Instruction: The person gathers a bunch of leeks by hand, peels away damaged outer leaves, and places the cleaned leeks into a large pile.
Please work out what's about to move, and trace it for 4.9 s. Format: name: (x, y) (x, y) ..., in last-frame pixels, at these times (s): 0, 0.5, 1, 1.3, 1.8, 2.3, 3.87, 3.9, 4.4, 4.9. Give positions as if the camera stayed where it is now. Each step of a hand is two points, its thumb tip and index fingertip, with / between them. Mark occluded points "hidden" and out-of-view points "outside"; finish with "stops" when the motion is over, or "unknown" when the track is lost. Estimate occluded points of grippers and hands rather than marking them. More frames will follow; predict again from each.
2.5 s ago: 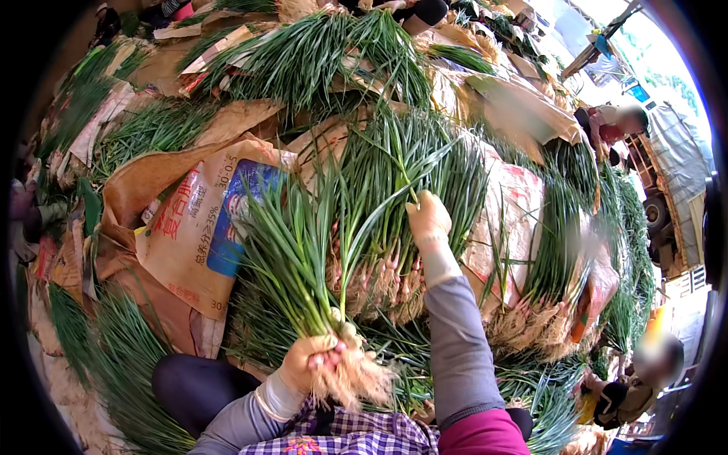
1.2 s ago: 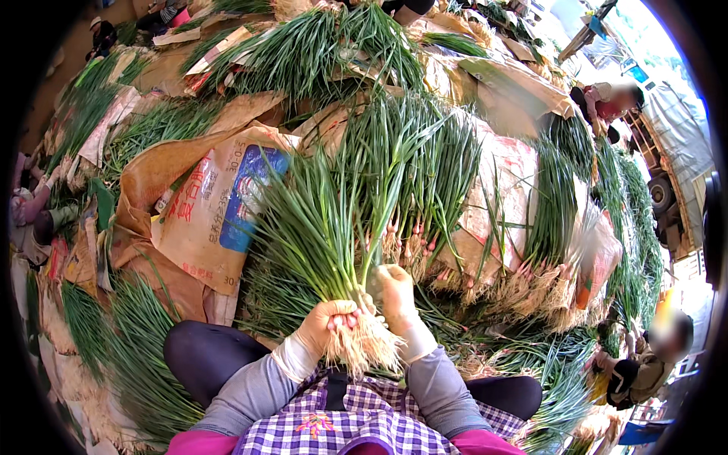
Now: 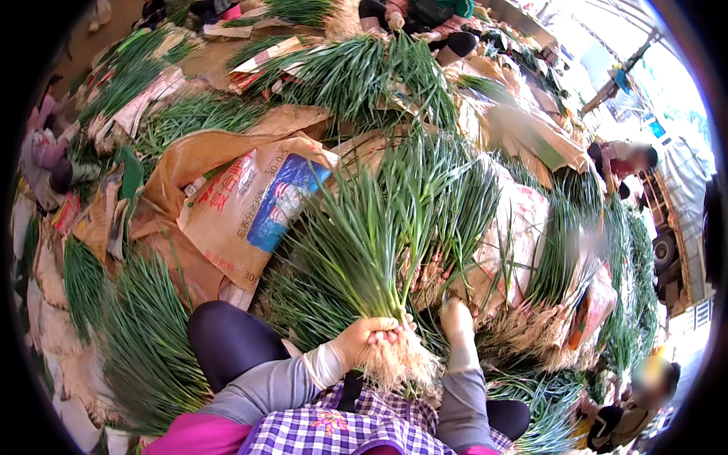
bunch of leeks: (375, 282) (380, 301) (106, 316) (168, 367) (163, 355) (163, 355) hidden hidden hidden hidden
loose batch of leeks: (449, 210) (449, 210) (449, 210) (449, 210) (449, 210) (449, 210) (434, 201) (435, 201) (472, 219) (463, 224)
left hand: (396, 320)/(406, 322) (422, 339)/(437, 324) (128, 362)/(128, 326) (208, 390)/(214, 389) (194, 393)/(186, 396) (181, 371)/(171, 354) (401, 221)/(395, 222) (403, 225)/(399, 227) (416, 228)/(411, 217) (380, 226)/(375, 217)
right hand: (445, 304)/(447, 306) (398, 381)/(423, 350) (395, 361)/(397, 321) (412, 348)/(414, 321) (411, 350)/(414, 326) (425, 328)/(437, 317) (434, 242)/(439, 240) (432, 242)/(435, 240) (511, 254)/(513, 253) (456, 277)/(457, 275)

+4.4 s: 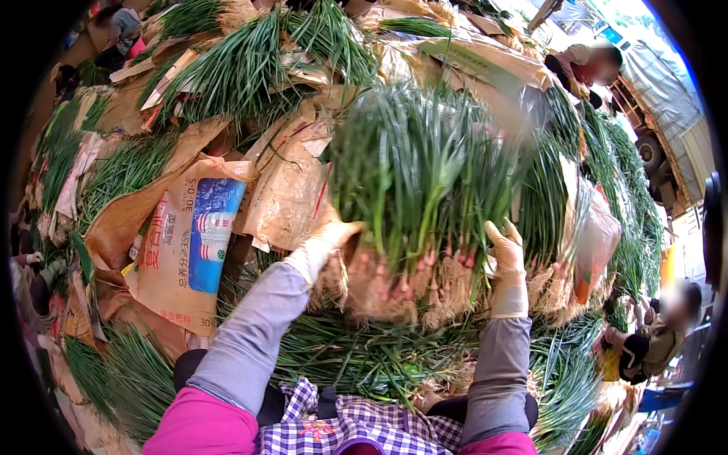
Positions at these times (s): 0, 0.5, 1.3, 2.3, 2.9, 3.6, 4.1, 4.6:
loose batch of leeks: (419, 199) (401, 210) stops
bunch of leeks: hidden hidden hidden hidden (349, 290) (317, 281) (319, 287) (317, 295)
left hand: (360, 219)/(353, 206) (313, 232)/(307, 220) (375, 360)/(374, 346) (354, 337)/(357, 335) (346, 333)/(351, 337) (335, 318)/(348, 320) (333, 327)/(331, 325) (335, 329)/(340, 322)
right hand: (490, 222)/(492, 218) (419, 273)/(422, 269) (394, 307)/(391, 309) (410, 236)/(421, 231) (340, 310)/(336, 310) (426, 240)/(425, 238) (383, 281)/(387, 285) (338, 298)/(342, 293)

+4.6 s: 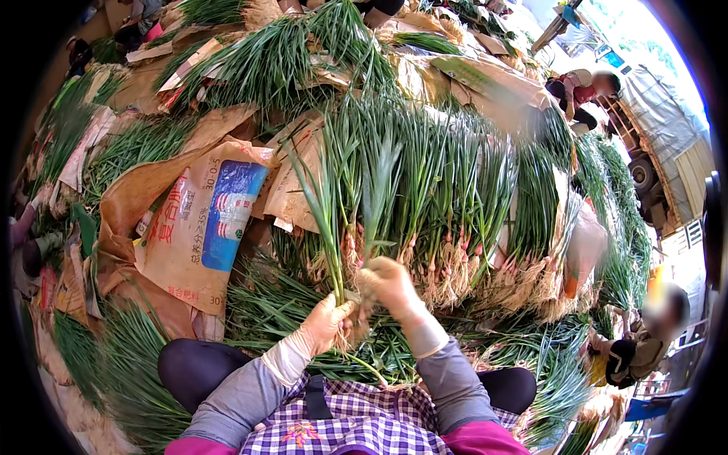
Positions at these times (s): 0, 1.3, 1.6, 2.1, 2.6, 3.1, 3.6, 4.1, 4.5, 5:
bunch of leeks: (337, 271) (303, 263) (319, 265) (323, 270) (298, 261) (325, 271) (322, 266) (311, 263) (303, 258) (324, 268)
left hand: (353, 302)/(357, 297) (328, 293)/(328, 284) (339, 296)/(342, 285) (335, 294)/(335, 294) (314, 276)/(320, 262) (346, 301)/(348, 295) (337, 299)/(338, 298) (330, 300)/(337, 288) (328, 289)/(328, 278) (347, 303)/(356, 281)
right hand: (359, 271)/(360, 269) (365, 255)/(371, 264) (392, 237)/(394, 227) (345, 269)/(341, 268) (351, 223)/(361, 223) (412, 252)/(412, 250) (349, 310)/(349, 305) (382, 240)/(380, 239) (349, 220)/(367, 213) (408, 233)/(409, 235)

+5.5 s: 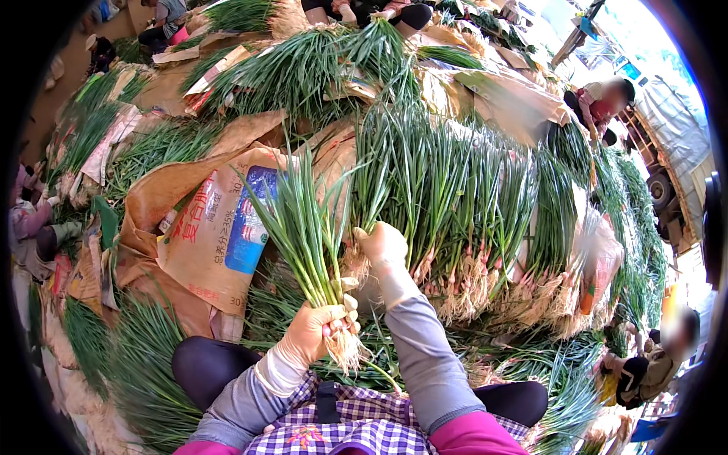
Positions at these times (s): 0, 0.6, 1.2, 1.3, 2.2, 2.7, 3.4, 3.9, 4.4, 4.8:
bunch of leeks: (320, 275) (344, 298) (300, 276) (296, 272) (348, 285) (330, 276) (304, 272) (236, 264) (329, 272) (349, 288)
left hand: (343, 310)/(351, 284) (358, 333)/(365, 328) (330, 302)/(332, 287) (326, 300)/(328, 283) (362, 326)/(369, 316) (338, 312)/(349, 306) (301, 313)/(308, 299) (266, 333)/(259, 316) (343, 301)/(351, 291) (370, 326)/(378, 318)
right hand: (357, 232)/(375, 241) (367, 302)/(367, 306) (380, 282)/(389, 286) (366, 236)/(381, 246) (379, 292)/(383, 295) (359, 296)/(349, 298) (353, 234)/(358, 242) (416, 391)/(415, 389) (420, 238)/(421, 239) (414, 291)/(408, 297)

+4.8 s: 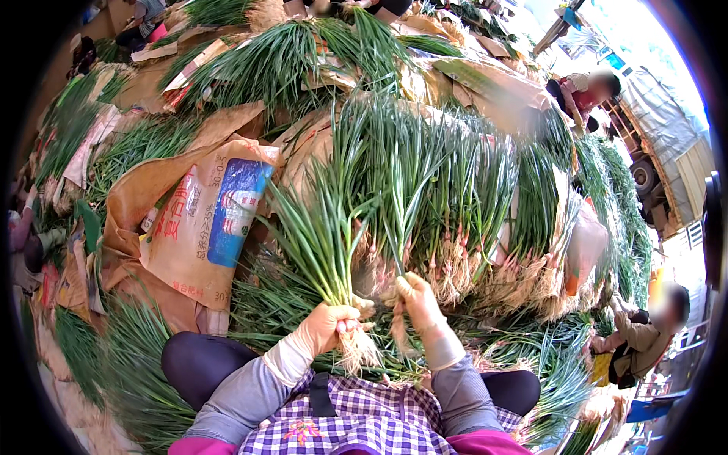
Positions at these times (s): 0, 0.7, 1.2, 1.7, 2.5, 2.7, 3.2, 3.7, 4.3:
bunch of leeks: (332, 275) (340, 283) (334, 283) (344, 278) (353, 264) (359, 265) (369, 279) (373, 287) (353, 262)
left hand: (356, 313)/(363, 304) (353, 319)/(371, 308) (351, 318)/(354, 308) (365, 318)/(367, 307) (369, 303)/(375, 288) (376, 308)/(382, 290) (378, 318)/(386, 310) (381, 323)/(389, 314) (365, 301)/(373, 291)
right hand: (398, 276)/(393, 283) (374, 264)/(361, 263) (379, 266)/(379, 272) (390, 268)/(389, 259) (520, 226)/(518, 235) (490, 218)/(489, 219) (390, 300)/(387, 304) (408, 294)/(408, 293) (496, 243)/(517, 248)

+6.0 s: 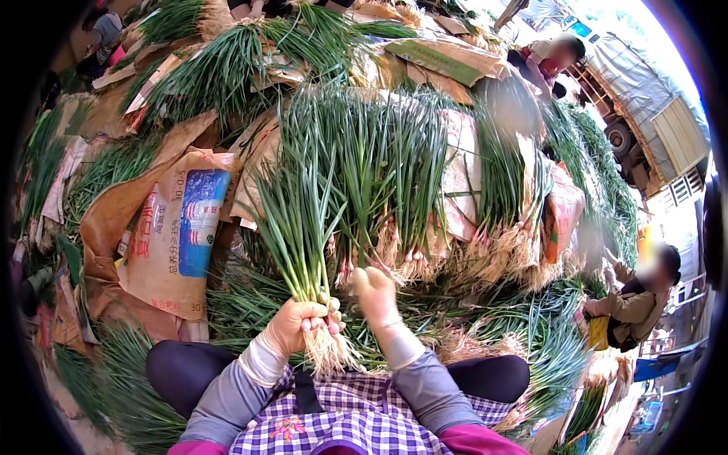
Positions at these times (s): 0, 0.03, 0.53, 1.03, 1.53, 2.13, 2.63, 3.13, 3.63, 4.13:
bunch of leeks: (306, 273) (305, 272) (287, 274) (302, 271) (299, 266) (294, 259) (307, 266) stops
left hand: (324, 311)/(330, 300) (322, 310)/(327, 299) (312, 306)/(326, 283) (330, 300)/(332, 295) (319, 294)/(327, 289) (315, 292)/(320, 272) (329, 301)/(336, 289) (329, 301)/(339, 282) (325, 296)/(337, 283) (326, 295)/(333, 285)
right hand: (349, 279)/(349, 290) (350, 285)/(354, 295) (363, 237)/(365, 226) (342, 277)/(329, 267) (330, 276)/(318, 275) (421, 241)/(426, 240) (415, 236)/(409, 236) (424, 213)/(425, 209) (435, 219)/(431, 220) (340, 268)/(342, 277)

